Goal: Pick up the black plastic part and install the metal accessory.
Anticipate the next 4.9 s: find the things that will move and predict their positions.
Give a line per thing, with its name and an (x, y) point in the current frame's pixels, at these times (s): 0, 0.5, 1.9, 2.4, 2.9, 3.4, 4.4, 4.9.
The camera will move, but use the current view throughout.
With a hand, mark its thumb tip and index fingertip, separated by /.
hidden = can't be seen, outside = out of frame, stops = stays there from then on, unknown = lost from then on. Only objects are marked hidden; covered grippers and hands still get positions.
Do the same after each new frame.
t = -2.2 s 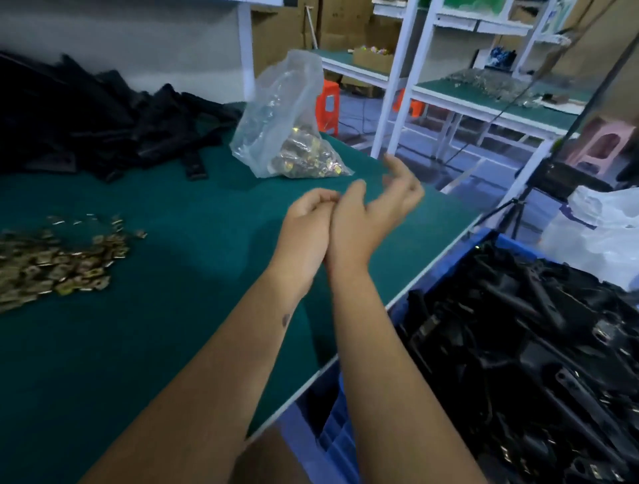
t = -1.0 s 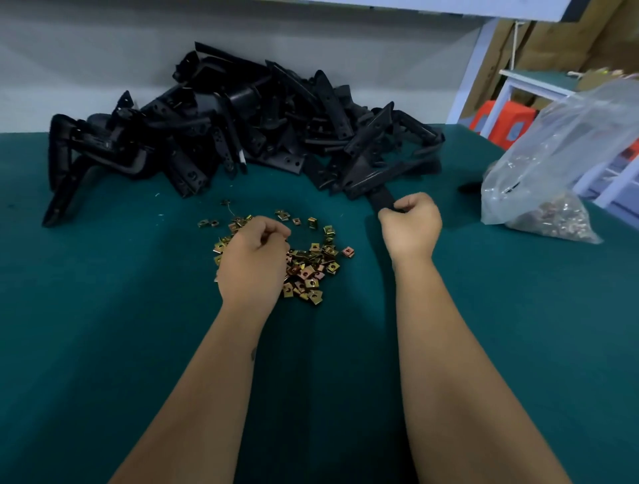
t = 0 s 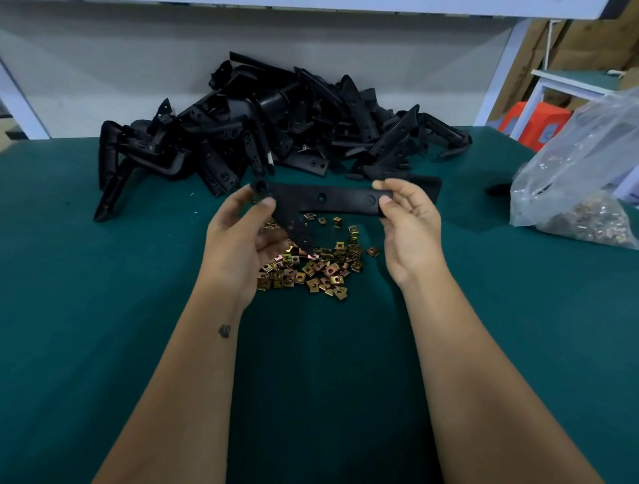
black angled plastic part: (310, 201) (241, 165) (209, 191) (185, 204) (210, 202) (239, 200) (247, 199) (260, 200)
small brass metal clip: hidden hidden hidden hidden (303, 213) (318, 196) stops
left hand: (271, 202)/(263, 185) (231, 204)/(223, 207) (277, 211)/(262, 204) (254, 207)/(243, 203) (269, 205)/(262, 205) (284, 204)/(283, 205) (294, 214)/(291, 209) (298, 219)/(294, 210)
right hand: (379, 202)/(381, 183) (339, 225)/(337, 204) (318, 208)/(316, 204) (290, 246)/(276, 234) (303, 218)/(301, 206) (323, 200)/(321, 200) (319, 210)/(317, 196) (323, 207)/(320, 197)

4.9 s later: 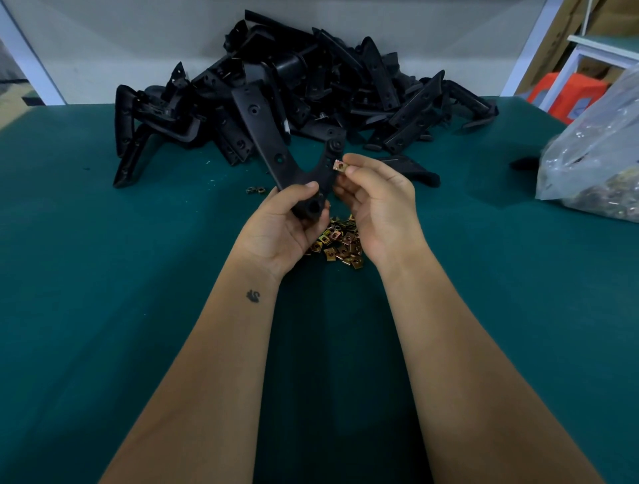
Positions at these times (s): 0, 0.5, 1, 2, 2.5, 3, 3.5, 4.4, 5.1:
black angled plastic part: (282, 163) (278, 161) (279, 159) (280, 165) (277, 163) (277, 162) (268, 167) (265, 162) (176, 188)
small brass metal clip: (339, 166) (339, 167) (341, 167) (336, 171) (333, 169) (333, 169) (328, 162) (323, 159) (224, 157)
left hand: (319, 185)/(313, 178) (316, 185)/(312, 175) (322, 192)/(321, 173) (321, 175)/(323, 175) (317, 172)/(326, 175) (320, 175)/(325, 175) (303, 175)/(321, 177) (301, 173)/(314, 169) (217, 178)/(220, 176)
right hand: (343, 175)/(341, 163) (344, 175)/(342, 164) (342, 173)/(344, 163) (332, 174)/(336, 181) (330, 171)/(349, 194) (329, 170)/(347, 191) (315, 163)/(314, 170) (325, 165)/(324, 186) (282, 224)/(288, 213)

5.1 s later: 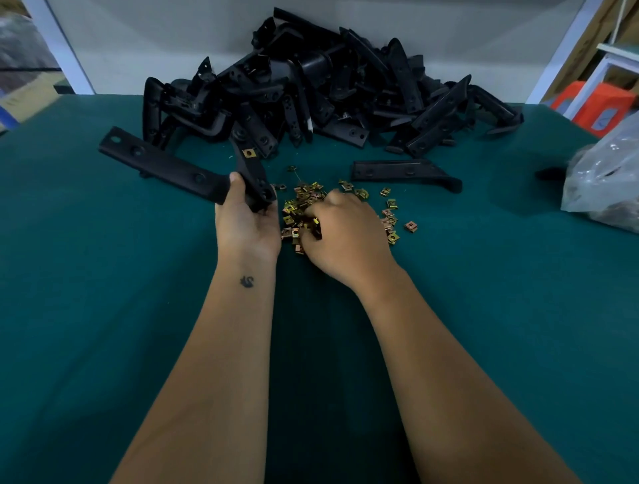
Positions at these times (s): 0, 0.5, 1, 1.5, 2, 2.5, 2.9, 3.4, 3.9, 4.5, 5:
black angled plastic part: (202, 181) (248, 165) (273, 161) (274, 161) (272, 161) (269, 162) (270, 163) (275, 162) (279, 165) (289, 168) (278, 171)
small brass metal clip: (250, 153) (301, 148) (328, 147) (326, 144) (323, 144) (320, 144) (321, 143) (325, 146) (328, 149) (338, 162) (330, 155)
small brass metal clip: hidden (331, 190) (346, 172) (347, 172) (346, 169) (338, 178) (338, 178) (336, 180) (337, 182) (340, 194) (336, 187)
left hand: (242, 173)/(244, 171) (284, 170)/(292, 168) (320, 175)/(321, 168) (319, 174)/(317, 165) (316, 173)/(317, 163) (315, 174)/(316, 164) (316, 175)/(320, 166) (316, 174)/(324, 173) (320, 175)/(324, 170) (327, 185)/(328, 181) (326, 183)/(331, 174)
right hand: (303, 222)/(309, 211) (324, 193)/(323, 192) (350, 177)/(344, 168) (348, 175)/(348, 175) (350, 177)/(349, 172) (343, 184)/(343, 174) (343, 182)/(339, 172) (339, 185)/(337, 177) (340, 183)/(349, 175) (342, 198)/(359, 190) (339, 188)/(351, 184)

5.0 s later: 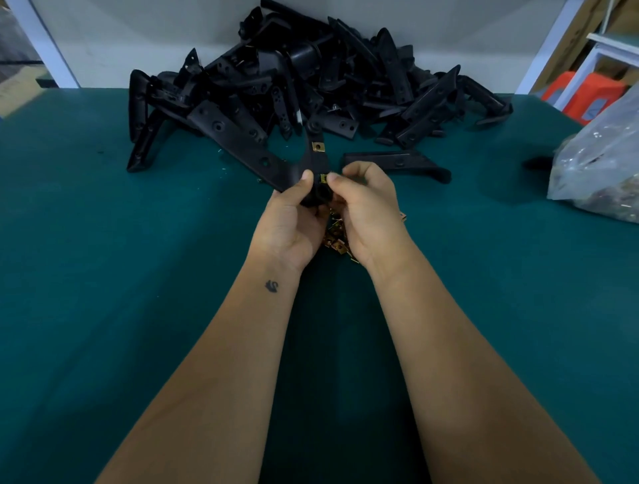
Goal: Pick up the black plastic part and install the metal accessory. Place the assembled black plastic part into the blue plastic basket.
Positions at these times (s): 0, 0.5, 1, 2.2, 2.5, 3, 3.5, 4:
black angled plastic part: (267, 164) (261, 169) (265, 168) (359, 165) (474, 192) outside outside outside
small brass metal clip: (318, 147) (310, 135) (313, 136) (389, 118) (516, 146) outside outside outside
small brass metal clip: (324, 179) (330, 165) (327, 167) (417, 135) (548, 164) outside outside outside
left hand: (315, 174)/(320, 166) (310, 174)/(330, 170) (310, 173)/(330, 172) (304, 156)/(302, 160) (371, 167)/(396, 194) outside outside outside
right hand: (328, 180)/(340, 176) (312, 164)/(324, 174) (314, 166)/(330, 183) (393, 161)/(391, 159) (515, 189)/(519, 184) outside outside outside

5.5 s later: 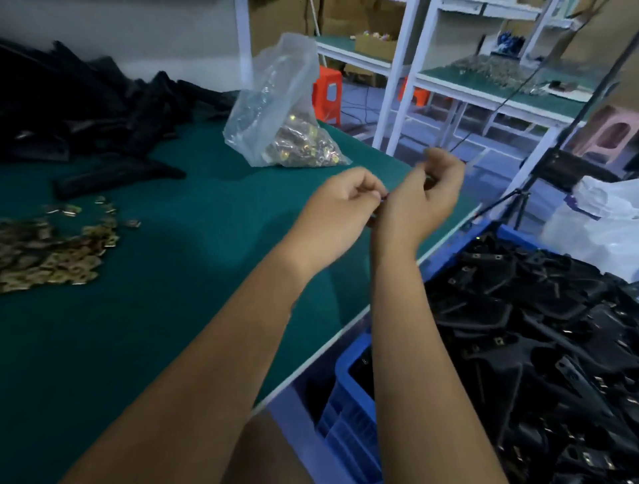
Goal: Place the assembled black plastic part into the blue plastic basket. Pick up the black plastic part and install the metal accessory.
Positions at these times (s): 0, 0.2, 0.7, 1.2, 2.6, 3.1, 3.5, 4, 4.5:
black angled plastic part: (118, 175) (118, 175) (118, 175) (38, 145) outside outside outside outside outside
small brass metal clip: hidden hidden hidden hidden hidden (26, 199) (19, 187) (21, 184) (29, 185)
left hand: (369, 195)/(387, 199) (209, 184)/(226, 180) outside outside outside outside outside outside outside/(4, 202)
right hand: (416, 179)/(423, 155) (234, 157)/(222, 135) (138, 196)/(140, 191) (98, 174)/(77, 154) (3, 258)/(22, 255) (33, 204)/(21, 193) (27, 195)/(15, 182) (37, 190)/(20, 182) (41, 191)/(21, 179)

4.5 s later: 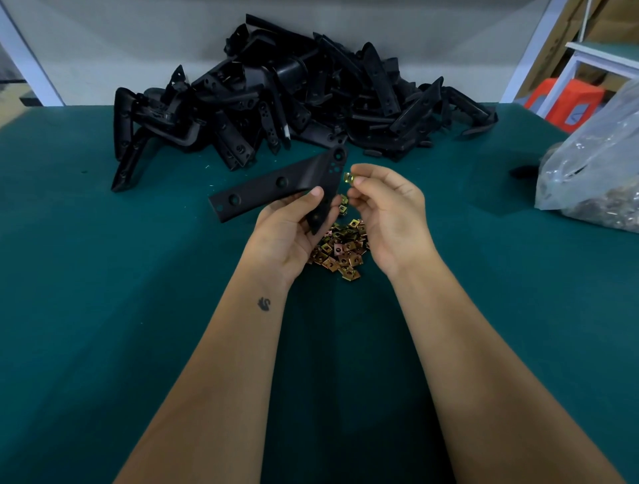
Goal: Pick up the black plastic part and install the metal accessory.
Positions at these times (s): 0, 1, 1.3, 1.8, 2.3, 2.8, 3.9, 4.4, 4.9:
black angled plastic part: (288, 181) (289, 180) (291, 179) (289, 176) (281, 177) (282, 179) (200, 192) (212, 191) (216, 191)
small brass metal clip: (349, 179) (352, 176) (351, 176) (351, 176) hidden hidden (239, 157) (255, 161) (259, 163)
left hand: (323, 192)/(326, 187) (322, 192)/(326, 188) (326, 194)/(329, 185) (329, 194)/(328, 184) (321, 178)/(318, 187) (324, 180)/(323, 189) (229, 169)/(245, 175) (245, 173)/(256, 178) (250, 174)/(261, 178)
right hand: (352, 185)/(350, 173) (354, 185)/(352, 172) (353, 184)/(353, 173) (348, 179)/(345, 174) (340, 179)/(339, 181) (335, 176)/(337, 181) (285, 250)/(300, 242) (321, 231)/(310, 224) (284, 236)/(293, 235)

